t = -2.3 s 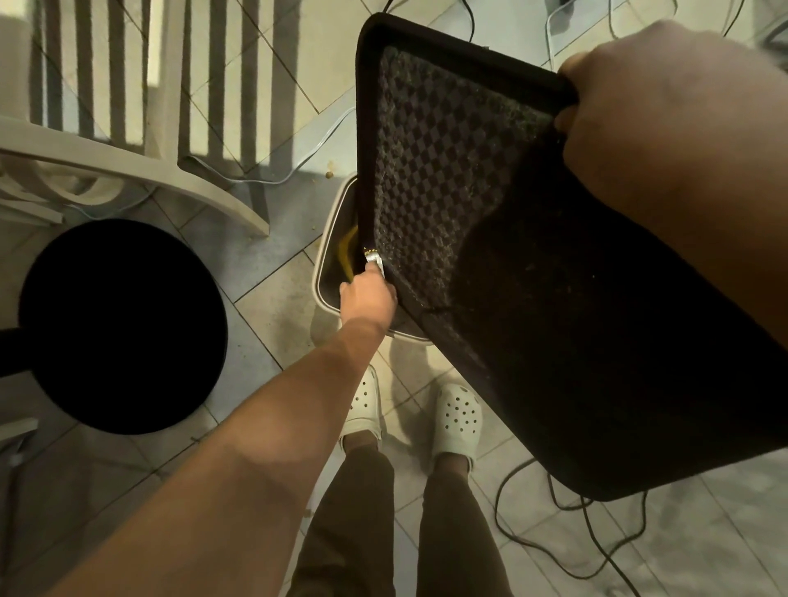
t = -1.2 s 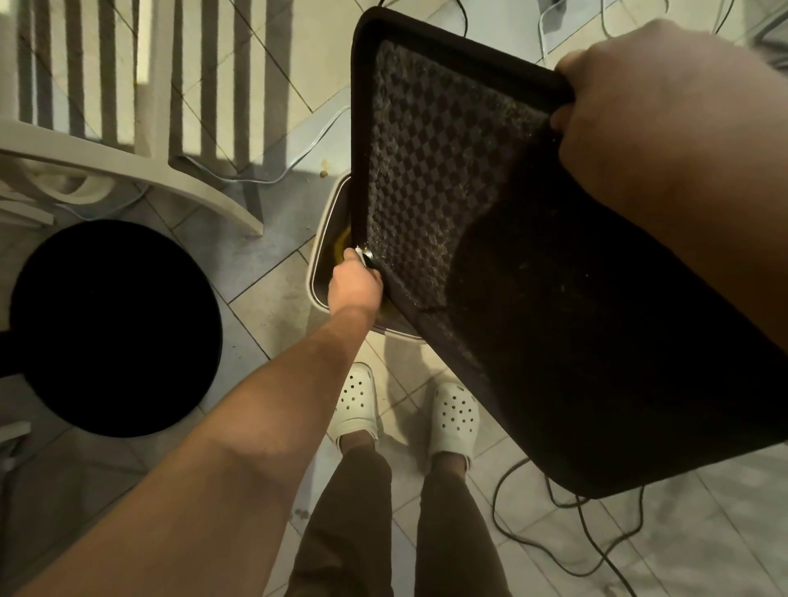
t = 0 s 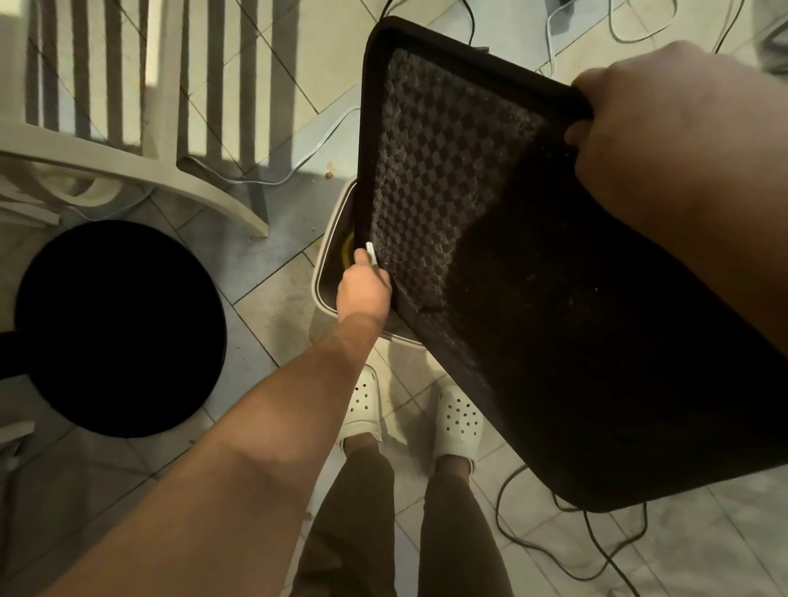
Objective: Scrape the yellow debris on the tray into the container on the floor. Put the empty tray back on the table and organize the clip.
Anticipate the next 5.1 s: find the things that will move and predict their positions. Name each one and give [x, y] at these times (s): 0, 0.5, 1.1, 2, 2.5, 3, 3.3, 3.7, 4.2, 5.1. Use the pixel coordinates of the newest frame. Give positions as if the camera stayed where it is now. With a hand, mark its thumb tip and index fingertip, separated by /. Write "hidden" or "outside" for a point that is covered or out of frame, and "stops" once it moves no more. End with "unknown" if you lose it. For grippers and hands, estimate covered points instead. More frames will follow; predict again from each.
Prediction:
dark brown serving tray: hidden hidden hidden hidden hidden hidden [597, 306] [621, 321] [689, 329] hidden

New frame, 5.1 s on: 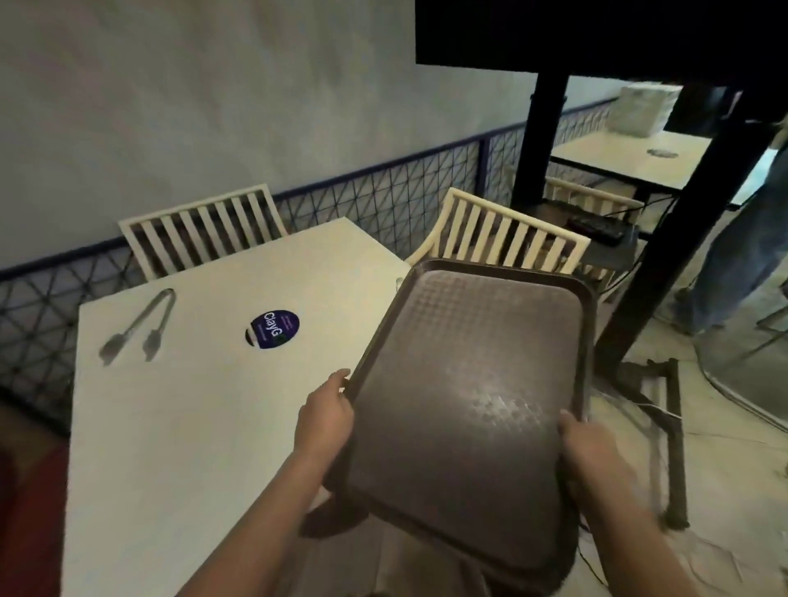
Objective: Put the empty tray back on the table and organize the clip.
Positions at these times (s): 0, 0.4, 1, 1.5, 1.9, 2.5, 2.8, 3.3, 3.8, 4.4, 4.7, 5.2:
dark brown serving tray: [470, 394] [324, 335] [240, 352] [266, 361] [278, 364] [278, 355] stops
metal tongs: [423, 312] [423, 312] [423, 312] [423, 312] [423, 312] [423, 312] [423, 312] [419, 310] [417, 306] [353, 292] [327, 317] [317, 329]
left hand: [340, 392]/[347, 369] [197, 384]/[181, 382] [127, 388]/[137, 382] [159, 374]/[168, 388] [173, 379]/[171, 402] [206, 364]/[196, 364] [334, 313]/[335, 311] [407, 324]/[397, 327] [410, 330]/[412, 336] [348, 319]/[346, 318] [324, 340]/[326, 346] [316, 353]/[313, 352]
right hand: [567, 409]/[563, 423] [395, 339]/[399, 342] [339, 325]/[362, 319] [369, 346]/[383, 335] [376, 359]/[387, 357] [376, 321]/[389, 316] [409, 304]/[416, 298] [437, 321]/[439, 315] [439, 317]/[435, 322] [380, 308]/[373, 305] [355, 327]/[348, 322] [343, 337]/[337, 330]

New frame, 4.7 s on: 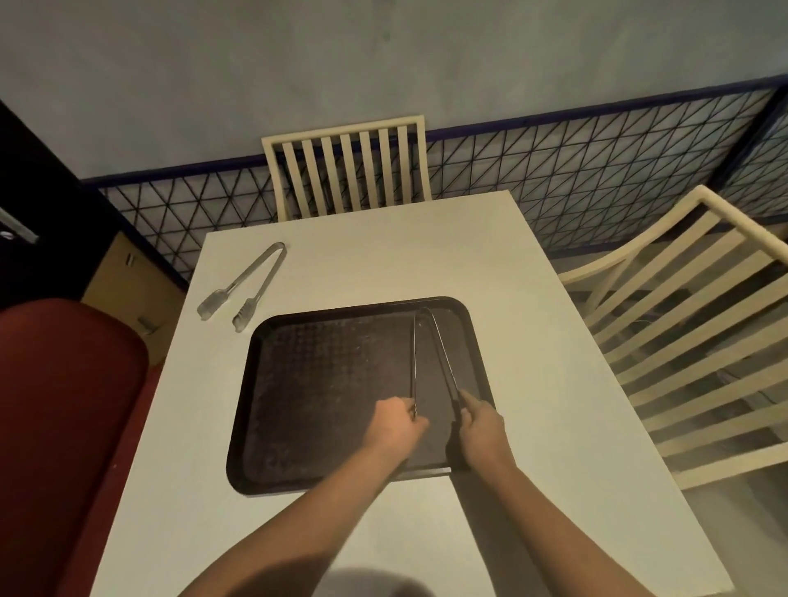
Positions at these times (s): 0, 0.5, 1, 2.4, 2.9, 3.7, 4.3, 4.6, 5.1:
metal tongs: [433, 369] [417, 374] [417, 367] [417, 367] [417, 367] [417, 367] [417, 367] [417, 371] [410, 377]
metal tongs: [250, 287] [250, 287] [250, 287] [246, 283] [257, 292] [333, 374] [332, 374] [334, 376] [330, 384]
left hand: [416, 419]/[416, 425] [402, 421]/[402, 409] [335, 380]/[331, 369] [206, 309]/[218, 308] [212, 323]/[228, 315] [298, 416]/[302, 399] [355, 409]/[313, 377] [364, 419]/[314, 381] [361, 426]/[312, 389]
right hand: [466, 410]/[459, 389] [444, 411]/[441, 391] [383, 367]/[386, 352] [242, 317]/[250, 320] [263, 326]/[271, 322] [351, 421]/[352, 413] [387, 395]/[421, 356] [395, 417]/[447, 383] [389, 424]/[438, 390]

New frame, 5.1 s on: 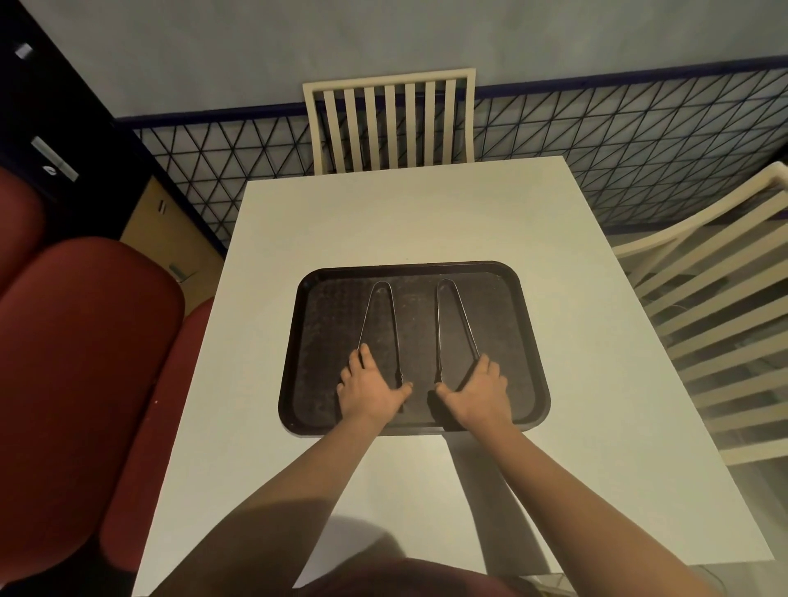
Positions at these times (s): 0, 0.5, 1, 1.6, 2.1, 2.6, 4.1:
dark brown serving tray: [412, 342] [412, 342] [412, 342] [412, 342] [412, 342] [412, 342] [432, 312]
metal tongs: [458, 337] [454, 334] [455, 335] [455, 336] [455, 337] [455, 341] [475, 306]
metal tongs: [379, 338] [379, 336] [379, 338] [380, 339] [379, 339] [377, 343] [400, 312]
left hand: [409, 380]/[361, 341] [409, 373]/[358, 338] [404, 377]/[354, 345] [404, 379]/[356, 347] [405, 379]/[357, 346] [306, 370]/[286, 358] [307, 358]/[307, 351]
right hand: [438, 380]/[487, 352] [434, 379]/[483, 349] [433, 383]/[485, 351] [434, 383]/[485, 352] [433, 383]/[484, 351] [513, 367]/[521, 348] [558, 363]/[561, 338]

